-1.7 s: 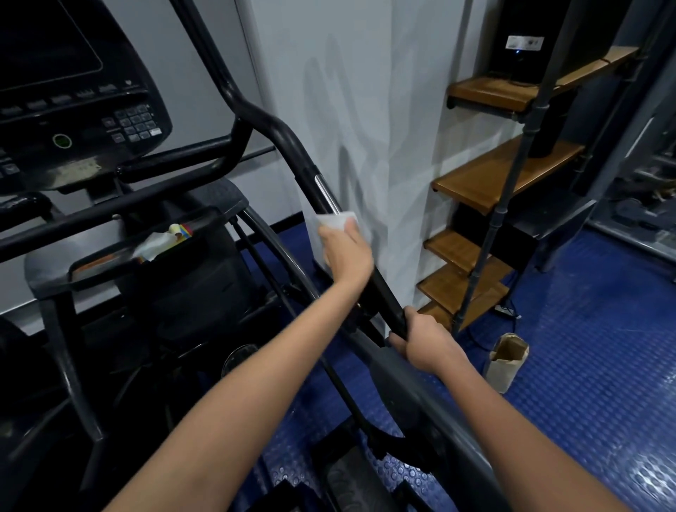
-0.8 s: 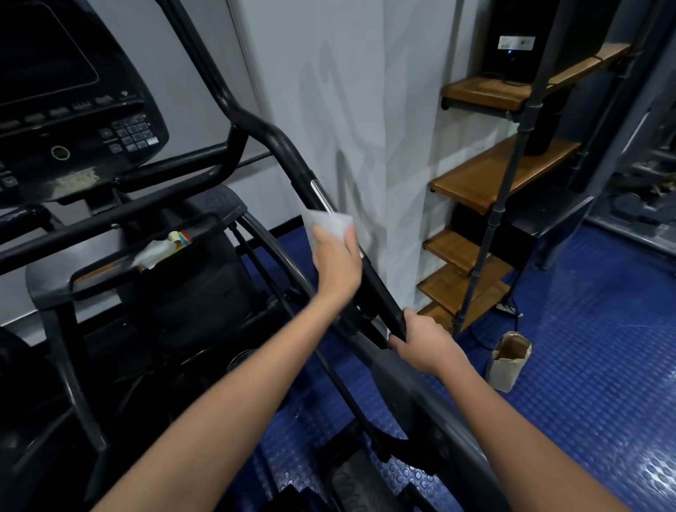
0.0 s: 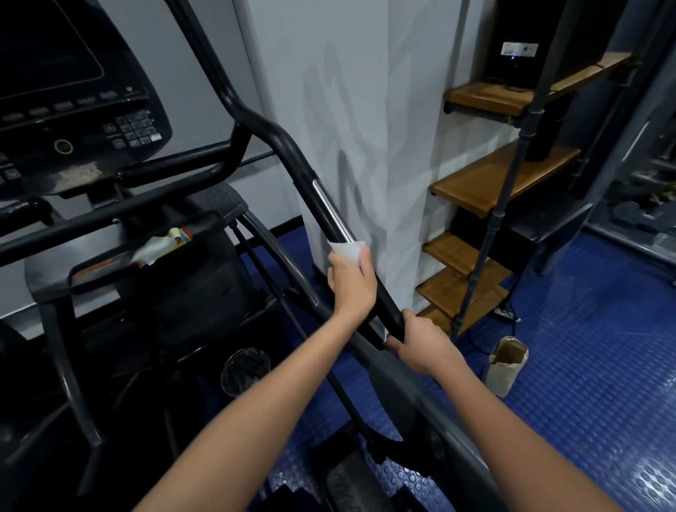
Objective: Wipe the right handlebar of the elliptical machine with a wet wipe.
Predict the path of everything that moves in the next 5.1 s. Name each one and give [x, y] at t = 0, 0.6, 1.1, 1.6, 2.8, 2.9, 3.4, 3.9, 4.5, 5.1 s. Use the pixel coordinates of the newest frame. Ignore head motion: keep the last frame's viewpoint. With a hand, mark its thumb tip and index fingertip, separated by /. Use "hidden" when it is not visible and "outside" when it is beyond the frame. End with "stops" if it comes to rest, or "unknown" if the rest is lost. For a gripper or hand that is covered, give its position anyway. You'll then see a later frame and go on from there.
white wet wipe: [348, 252] [338, 234] [357, 267] [292, 183] [295, 151] [295, 149] [289, 140] [296, 158] [264, 130] [261, 189]
left hand: [361, 246]/[346, 256] [350, 227]/[335, 241] [372, 263]/[361, 274] [298, 176]/[293, 184] [297, 117]/[302, 121] [296, 124]/[298, 109] [282, 127]/[292, 125] [290, 143]/[300, 148] [263, 132]/[260, 122] [248, 170]/[257, 181]
right hand: [389, 338]/[399, 330] [389, 337]/[399, 329] [388, 337]/[399, 329] [356, 277]/[374, 243] [305, 205]/[317, 202] stops

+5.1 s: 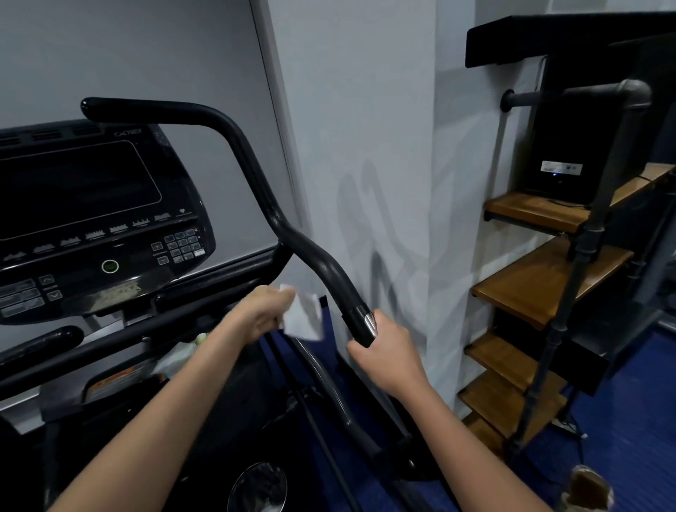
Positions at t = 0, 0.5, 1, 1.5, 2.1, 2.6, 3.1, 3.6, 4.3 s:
white wet wipe: [302, 315] [308, 272] [316, 273] [315, 268] [331, 281] [290, 241] [325, 271] [308, 249] [306, 245]
left hand: [290, 294]/[299, 306] [292, 263]/[320, 267] [322, 269]/[333, 274] [319, 263]/[340, 281] [338, 273]/[346, 293] [289, 234]/[294, 242] [331, 255]/[334, 269] [323, 248]/[332, 256] [321, 248]/[315, 253]

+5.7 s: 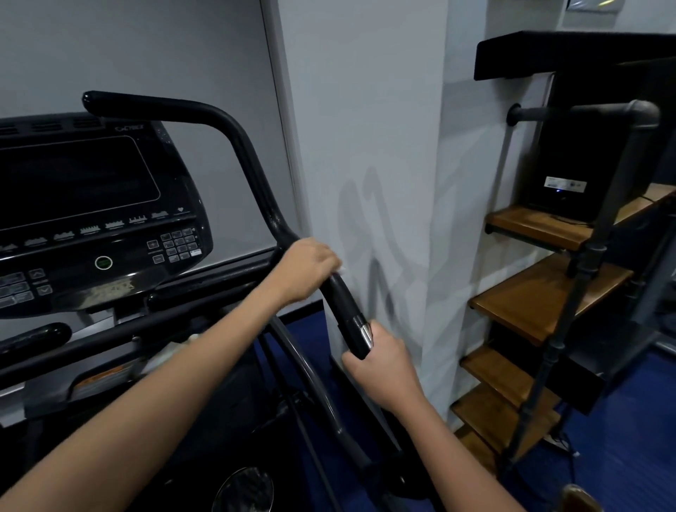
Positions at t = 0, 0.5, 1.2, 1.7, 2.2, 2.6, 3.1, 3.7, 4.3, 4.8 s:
white wet wipe: hidden [317, 246] [305, 235] [310, 244] [353, 300] [315, 247] [311, 242] [314, 243] [311, 242] [339, 274]
left hand: [335, 260]/[329, 274] [303, 237]/[306, 257] [296, 225]/[291, 248] [303, 232]/[303, 256] [352, 286]/[342, 298] [309, 241]/[309, 251] [303, 230]/[293, 253] [304, 233]/[301, 256] [300, 231]/[293, 255] [328, 263]/[328, 275]

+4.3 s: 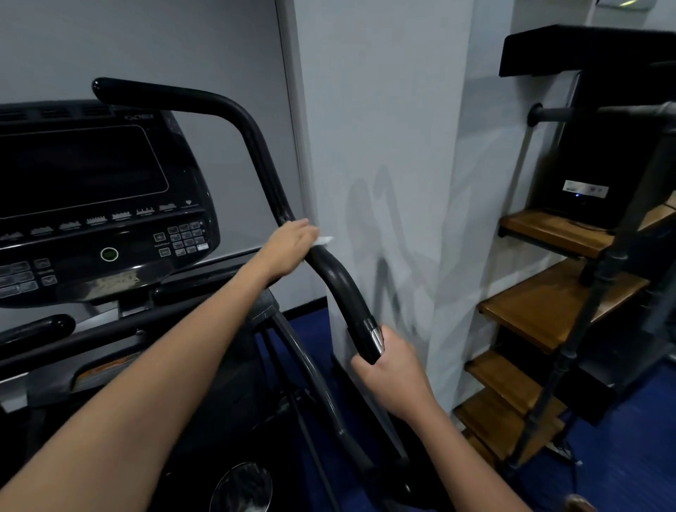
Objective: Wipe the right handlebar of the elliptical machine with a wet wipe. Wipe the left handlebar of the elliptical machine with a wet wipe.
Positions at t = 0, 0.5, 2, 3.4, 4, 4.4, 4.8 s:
white wet wipe: [321, 241] [350, 275] [265, 264] [268, 264] [270, 264] [218, 276] [270, 265]
left hand: [311, 228]/[302, 253] [339, 263]/[338, 275] [262, 262]/[254, 255] [266, 276]/[258, 264] [261, 275]/[259, 264] [216, 280]/[206, 281] [258, 277]/[258, 263]
right hand: [356, 358]/[366, 351] [358, 358]/[369, 353] [295, 241]/[308, 238] stops

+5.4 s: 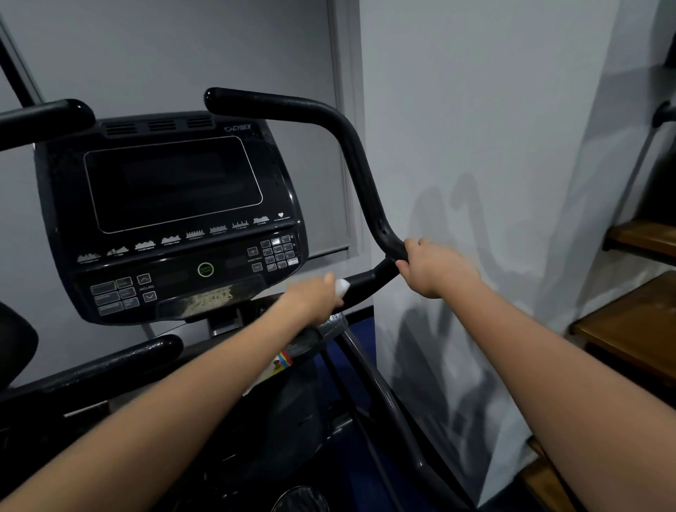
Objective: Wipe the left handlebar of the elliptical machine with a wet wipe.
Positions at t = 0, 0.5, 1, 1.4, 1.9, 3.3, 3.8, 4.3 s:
white wet wipe: [341, 287] [309, 297] [371, 281] [300, 301] [354, 286] [273, 297] [280, 299] [300, 296]
left hand: [340, 299]/[326, 288] [311, 309]/[291, 297] [360, 290]/[356, 280] [302, 302]/[294, 300] [352, 294]/[338, 279] [277, 297]/[271, 303] [279, 305]/[283, 296] [296, 300]/[289, 305]

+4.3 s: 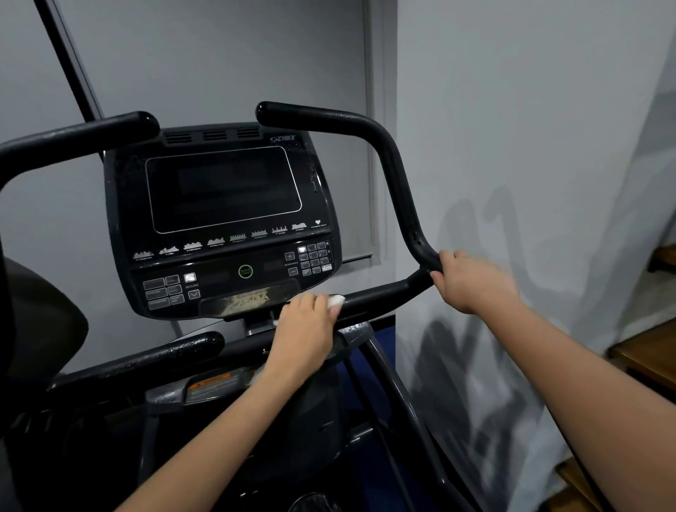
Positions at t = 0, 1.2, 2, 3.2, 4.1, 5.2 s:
white wet wipe: [335, 302] [394, 288] [405, 291] [410, 293] [407, 292] [404, 291]
left hand: [332, 305]/[323, 310] [389, 306]/[379, 300] [381, 314]/[382, 311] [405, 310]/[391, 282] [383, 308]/[382, 299] [382, 322]/[383, 314]

